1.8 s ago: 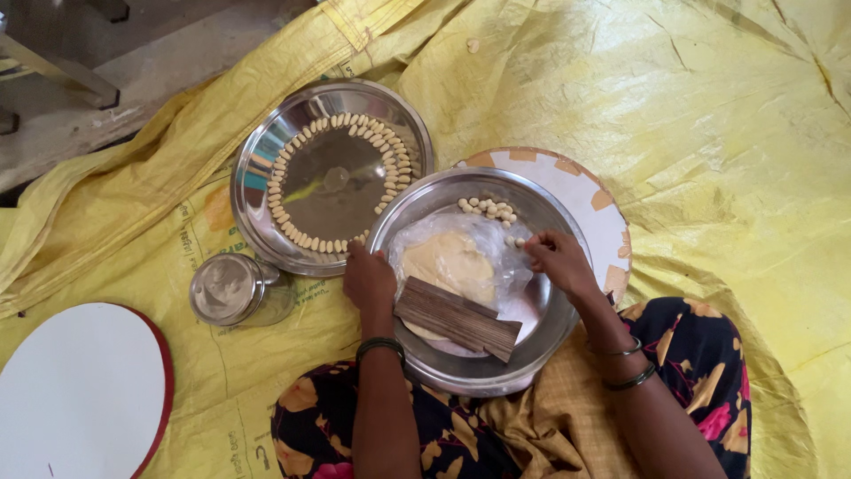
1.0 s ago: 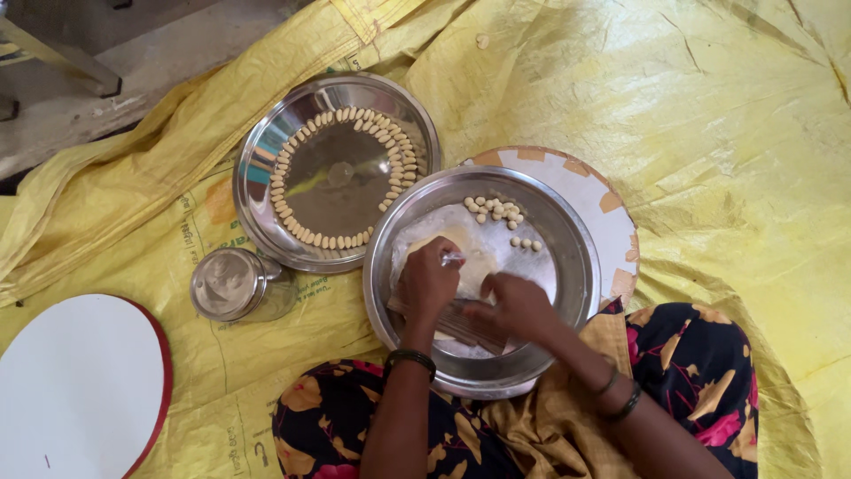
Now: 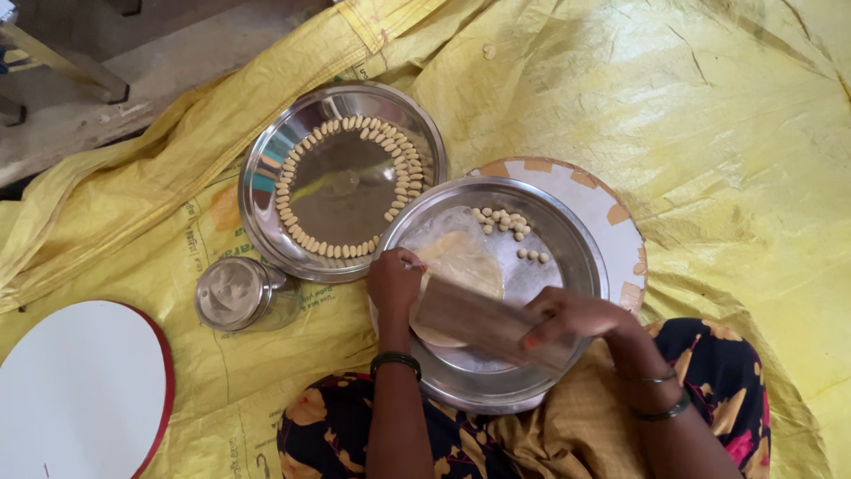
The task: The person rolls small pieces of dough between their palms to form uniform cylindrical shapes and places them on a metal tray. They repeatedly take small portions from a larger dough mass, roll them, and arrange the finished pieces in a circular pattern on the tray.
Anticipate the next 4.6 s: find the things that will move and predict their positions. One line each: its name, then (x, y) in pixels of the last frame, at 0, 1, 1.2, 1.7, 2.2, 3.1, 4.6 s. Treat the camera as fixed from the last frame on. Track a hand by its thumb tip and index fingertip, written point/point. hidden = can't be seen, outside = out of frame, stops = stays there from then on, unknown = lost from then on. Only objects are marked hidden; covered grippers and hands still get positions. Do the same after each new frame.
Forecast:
ridged wooden board: (489, 323) (469, 250) (468, 249) (468, 243) (470, 238) (468, 240) (471, 247)
clear plastic wrap: (455, 253) (422, 250) stops
small dough piece: hidden (497, 258) (487, 247) (488, 234) (479, 238) (464, 246) (481, 228)
left hand: (424, 264)/(416, 264) (488, 284)/(453, 249) (489, 283)/(453, 248) (488, 283)/(454, 247) (483, 281)/(454, 249) (481, 284)/(455, 252) (490, 281)/(456, 252)
right hand: (529, 344)/(531, 341) (500, 261)/(500, 260) (491, 253)/(493, 257) (488, 237)/(484, 245) (471, 252)/(470, 244) (466, 251)/(480, 243) (484, 225)/(505, 224)

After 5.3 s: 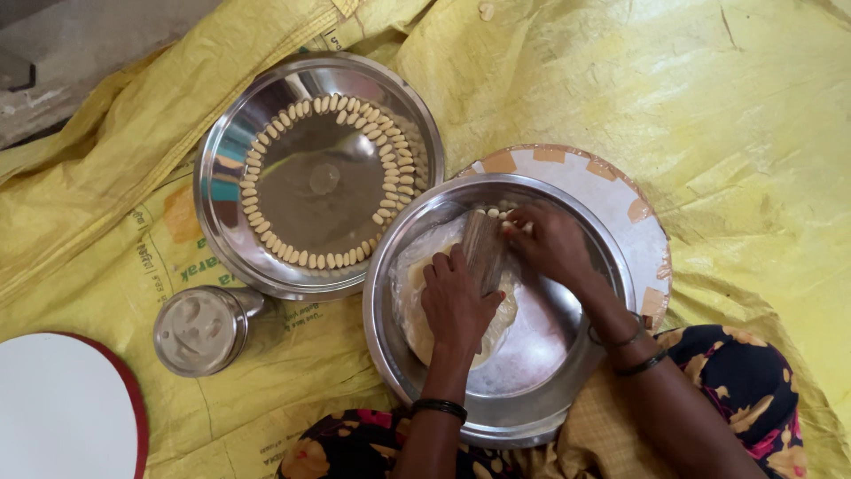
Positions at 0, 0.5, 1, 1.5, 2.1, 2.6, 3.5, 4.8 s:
ridged wooden board: (480, 257) (483, 258) (473, 265) (465, 261) (465, 257) (463, 258) (461, 265) (467, 267)
small dough piece: (507, 226) (525, 236) (544, 246) (561, 256) stops
small dough piece: hidden hidden (528, 237) hidden hidden (460, 278) (469, 268) (488, 244)
left hand: (502, 297)/(456, 250) (498, 298)/(453, 249) (474, 311)/(444, 268) (478, 309)/(441, 272) (471, 309)/(439, 267) (476, 312)/(440, 268) stops
right hand: (508, 231)/(508, 214) (548, 247)/(550, 241) (529, 248)/(529, 236) (474, 273)/(470, 263) (462, 284)/(461, 274) (459, 276)/(476, 268) (465, 263)/(490, 264) (495, 235)/(492, 228)

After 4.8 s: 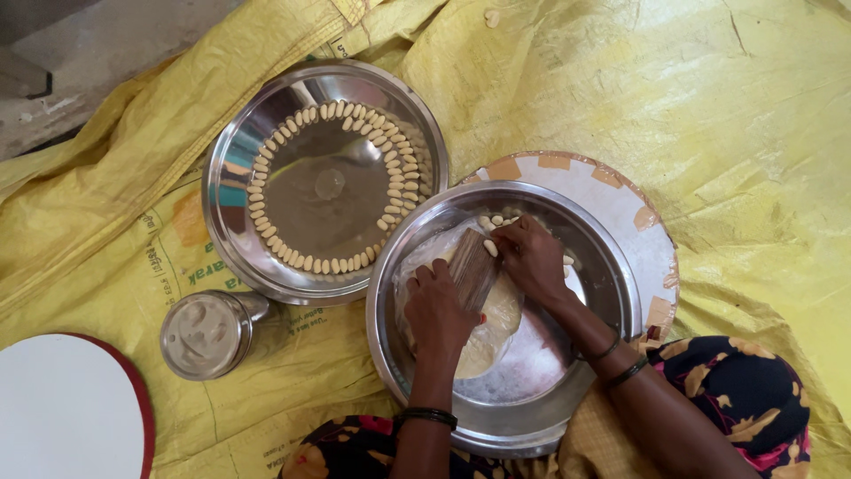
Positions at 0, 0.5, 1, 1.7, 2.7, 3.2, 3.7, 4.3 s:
small dough piece: (491, 247) (541, 244) hidden hidden hidden hidden hidden hidden
small dough piece: hidden hidden (542, 269) (488, 275) (470, 279) (461, 282) (467, 272) (474, 263)
left hand: (482, 319)/(442, 271) (482, 317)/(444, 271) (481, 316)/(442, 271) (482, 316)/(443, 269) (469, 307)/(442, 273) (476, 318)/(441, 274) stops
right hand: (497, 239)/(495, 231) (525, 245)/(524, 230) (549, 269)/(546, 259) (490, 275)/(486, 260) (462, 284)/(471, 275) (460, 275)/(480, 273) (464, 267)/(486, 264) (472, 256)/(493, 256)

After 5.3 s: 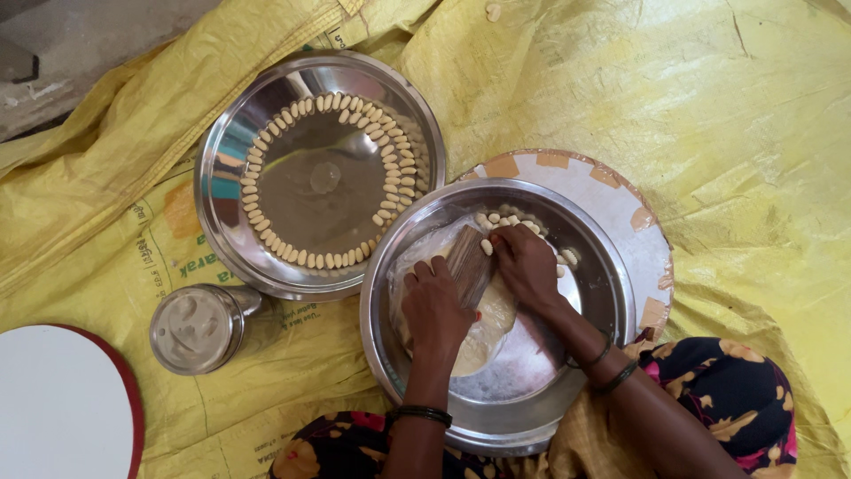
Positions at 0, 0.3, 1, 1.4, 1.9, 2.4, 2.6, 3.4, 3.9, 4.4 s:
small dough piece: (487, 246) (487, 244) (548, 265) hidden hidden hidden hidden hidden hidden hidden
small dough piece: hidden hidden hidden (517, 259) (494, 266) (470, 274) (460, 277) (465, 271) (467, 267) (473, 262)
right hand: (494, 239)/(494, 235) (485, 250)/(492, 240) (553, 272)/(545, 262) (520, 267)/(513, 257) (465, 278)/(464, 265) (458, 280)/(462, 269) (455, 281)/(471, 265) (461, 267)/(485, 266) (465, 260)/(489, 262) (471, 256)/(494, 257)

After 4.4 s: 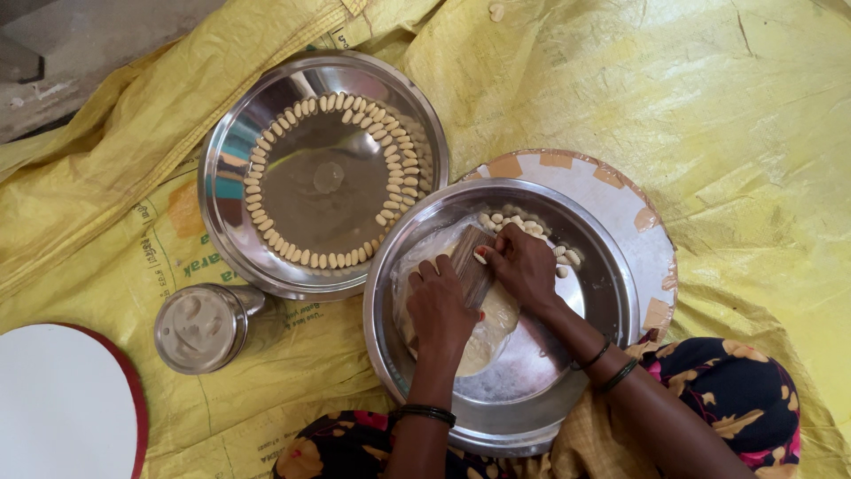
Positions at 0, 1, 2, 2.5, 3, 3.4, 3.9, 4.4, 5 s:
small dough piece: (480, 258) (490, 246) (552, 237) hidden hidden hidden hidden hidden hidden
small dough piece: (561, 271) hidden hidden hidden (529, 265) (473, 270) (470, 272) (467, 275) (474, 267)
right hand: (478, 252)/(502, 253) (494, 238)/(506, 237) (552, 242)/(556, 228) (566, 271)/(569, 269) (532, 271)/(528, 258) (478, 273)/(479, 261) (466, 277)/(475, 267) (466, 269)/(484, 267) (471, 259)/(494, 262)

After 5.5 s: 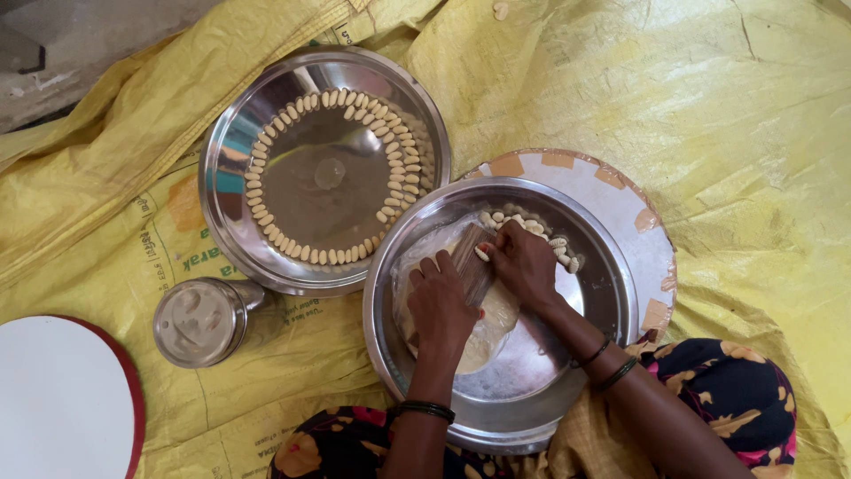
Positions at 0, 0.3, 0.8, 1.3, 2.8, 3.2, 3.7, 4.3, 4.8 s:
small dough piece: (481, 254) (486, 248) (492, 243) (505, 236) hidden (554, 279) stops
small dough piece: hidden hidden hidden hidden (523, 240) (509, 248) (491, 256) (470, 267) (474, 265)
right hand: (481, 246)/(501, 248) (487, 241)/(507, 242) (498, 234)/(501, 232) (505, 243)/(511, 236) (522, 247)/(525, 234) (473, 269)/(474, 258) (465, 272)/(476, 263) (468, 265)/(489, 266) (470, 259)/(494, 263)

